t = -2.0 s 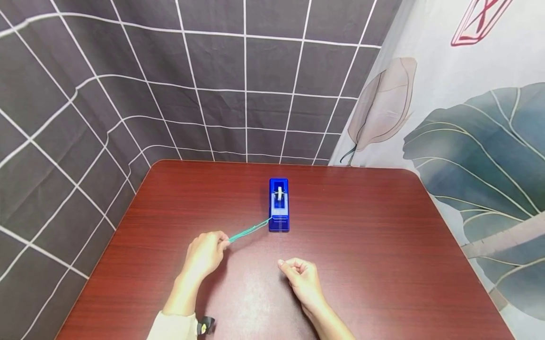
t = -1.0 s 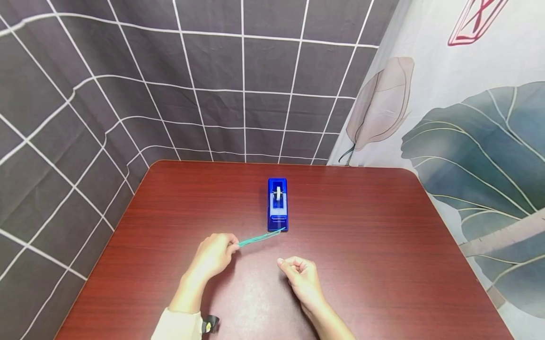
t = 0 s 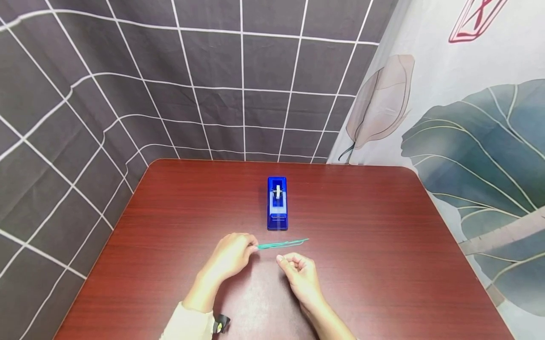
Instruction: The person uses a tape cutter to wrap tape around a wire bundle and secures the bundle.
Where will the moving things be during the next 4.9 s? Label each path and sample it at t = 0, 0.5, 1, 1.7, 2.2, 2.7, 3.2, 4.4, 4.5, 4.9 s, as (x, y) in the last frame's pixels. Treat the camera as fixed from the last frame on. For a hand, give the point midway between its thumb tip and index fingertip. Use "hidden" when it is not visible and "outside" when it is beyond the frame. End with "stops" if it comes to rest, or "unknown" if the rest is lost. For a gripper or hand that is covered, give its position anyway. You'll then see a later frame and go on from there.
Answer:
green wire bundle: (278, 245) (284, 247) (287, 250) (289, 250) (289, 250) (289, 251) (290, 251) (289, 251) (289, 251) (275, 250)
left hand: (259, 251) (265, 252) (267, 254) stops

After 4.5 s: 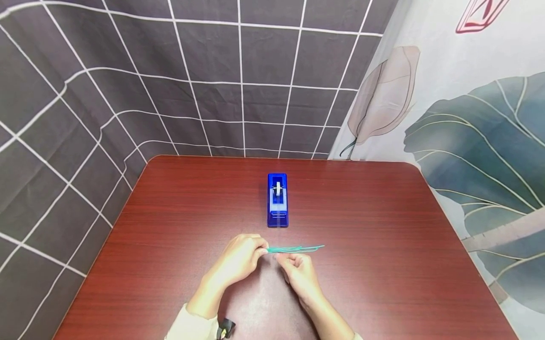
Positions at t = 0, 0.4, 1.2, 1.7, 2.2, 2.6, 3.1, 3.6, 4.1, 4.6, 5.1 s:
green wire bundle: (290, 249) (275, 249) (276, 247) (277, 245) (278, 243) (278, 242) (277, 241) (277, 240) (277, 239) stops
left hand: (269, 254) (269, 252) (268, 250) (270, 247) (272, 245) (272, 244) (272, 243) (272, 242) (272, 239) stops
right hand: (278, 263) (281, 252) (289, 252) (289, 249) (289, 247) (289, 246) (288, 244) (287, 243) stops

